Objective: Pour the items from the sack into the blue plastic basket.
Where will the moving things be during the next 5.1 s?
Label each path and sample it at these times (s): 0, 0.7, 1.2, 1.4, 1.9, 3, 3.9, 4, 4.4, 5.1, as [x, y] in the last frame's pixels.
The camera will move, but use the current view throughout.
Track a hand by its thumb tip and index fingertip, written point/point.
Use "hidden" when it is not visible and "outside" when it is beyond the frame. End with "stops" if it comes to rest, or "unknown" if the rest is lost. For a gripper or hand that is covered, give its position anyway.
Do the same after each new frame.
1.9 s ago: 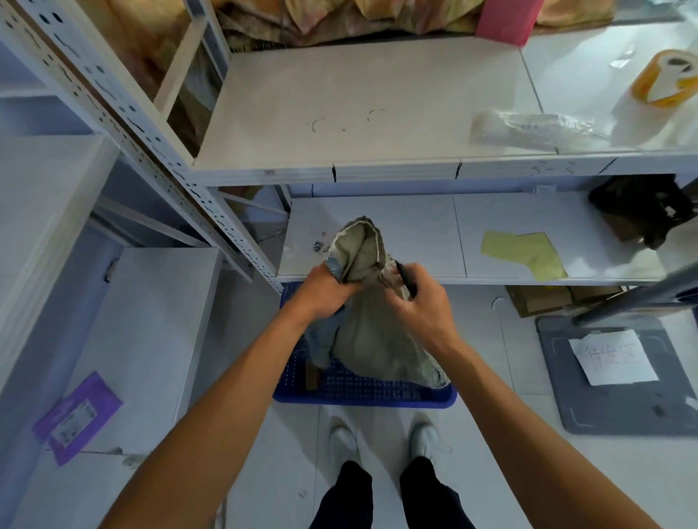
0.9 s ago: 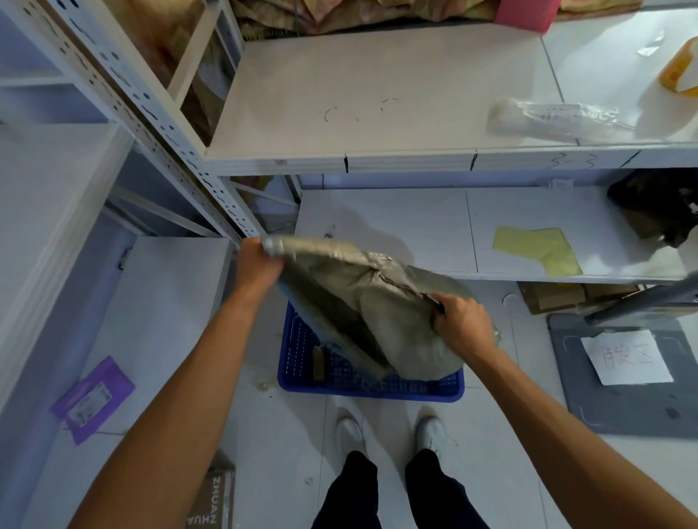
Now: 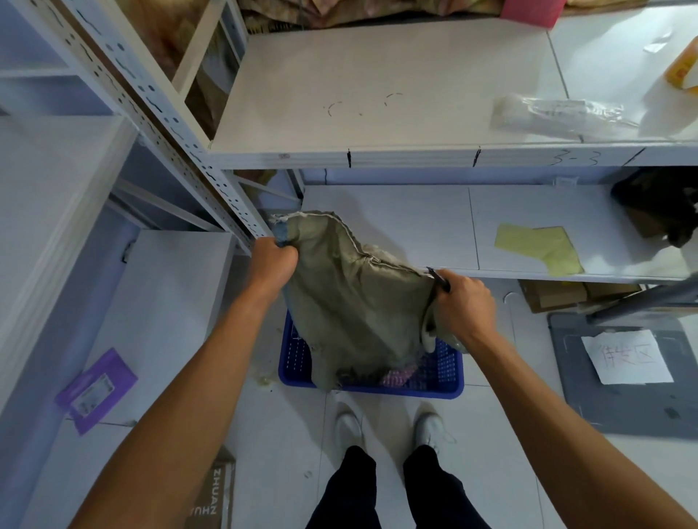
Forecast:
gray-green woven sack: [362, 303] [372, 308] [385, 304] [388, 313] [387, 307] [336, 319] [355, 458] [356, 476] [318, 474] [293, 466]
black pen-shaped cutter: [440, 279] [477, 269] [491, 238] [494, 213] [504, 200] hidden [412, 319] [433, 367] [458, 388] [399, 355]
left hand: [287, 257]/[296, 248] [270, 267]/[268, 258] [293, 266]/[292, 267] [326, 252]/[306, 263] [337, 194]/[349, 215] [303, 228]/[318, 223] [324, 346]/[304, 357] [354, 368]/[329, 357] [302, 397]/[302, 371] [171, 371]/[262, 323]
right hand: [445, 287]/[431, 277] [465, 265]/[482, 285] [485, 244]/[488, 258] [486, 224]/[487, 241] [467, 189]/[469, 193] [342, 245]/[366, 164] [394, 340]/[401, 353] [397, 345]/[396, 358] [396, 379]/[393, 335] [347, 336]/[390, 279]

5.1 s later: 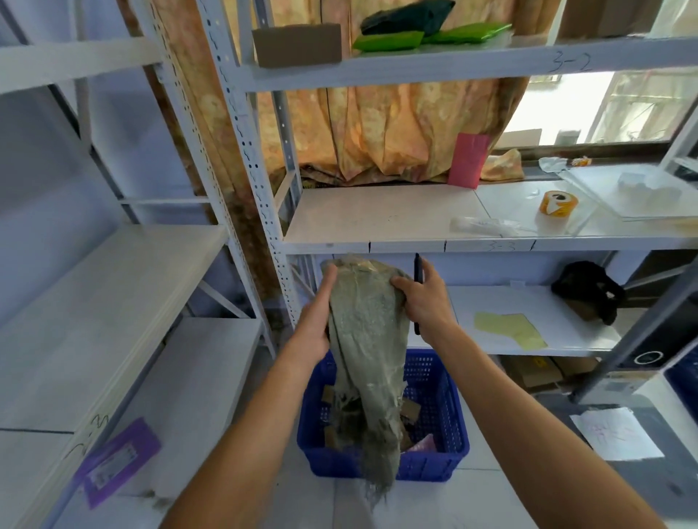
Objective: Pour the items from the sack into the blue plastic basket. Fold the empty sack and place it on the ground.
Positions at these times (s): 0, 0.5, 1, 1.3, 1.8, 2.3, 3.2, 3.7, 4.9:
gray-green woven sack: [369, 354] [369, 380] [359, 361] [369, 364] [373, 364] [378, 376] [349, 365] [351, 374] [465, 350]
black pen-shaped cutter: [418, 290] [399, 303] [405, 322] [423, 302] [412, 310] [420, 301] [382, 333] [387, 317] hidden
left hand: [342, 264]/[352, 284] [345, 324]/[331, 331] [329, 292]/[328, 296] [346, 291]/[321, 280] [359, 327]/[347, 326] [344, 302]/[332, 301] [320, 325]/[335, 338] [347, 359]/[339, 331] [471, 345]/[470, 349]
right hand: [396, 275]/[410, 260] [403, 318]/[409, 322] [375, 327]/[380, 323] [393, 307]/[402, 287] [386, 331]/[388, 299] [393, 298]/[394, 303] [372, 338]/[374, 312] [374, 331]/[379, 335] [489, 360]/[496, 332]

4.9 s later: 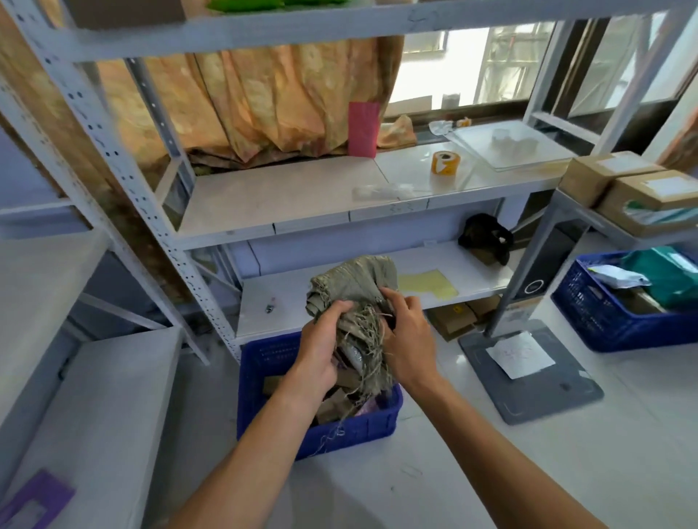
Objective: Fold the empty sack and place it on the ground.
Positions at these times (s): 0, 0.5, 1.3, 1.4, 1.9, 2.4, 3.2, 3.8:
gray-green woven sack: [356, 311] [428, 269] [440, 270] [441, 276] [436, 335] [424, 377] [418, 388] [418, 388]
black pen-shaped cutter: hidden [475, 287] [477, 264] [475, 270] [457, 325] [439, 368] [450, 346] [431, 311]
left hand: [356, 304]/[359, 308] [416, 273]/[418, 272] [415, 276]/[419, 282] [414, 280]/[419, 290] [422, 337]/[422, 341] [414, 381]/[411, 385] [423, 352]/[428, 353] [423, 314]/[428, 317]
right hand: [376, 315]/[380, 288] [460, 276]/[470, 266] [457, 267]/[462, 269] [459, 277]/[465, 278] [447, 326]/[452, 324] [433, 372]/[435, 367] [448, 347]/[450, 356] [430, 312]/[431, 322]

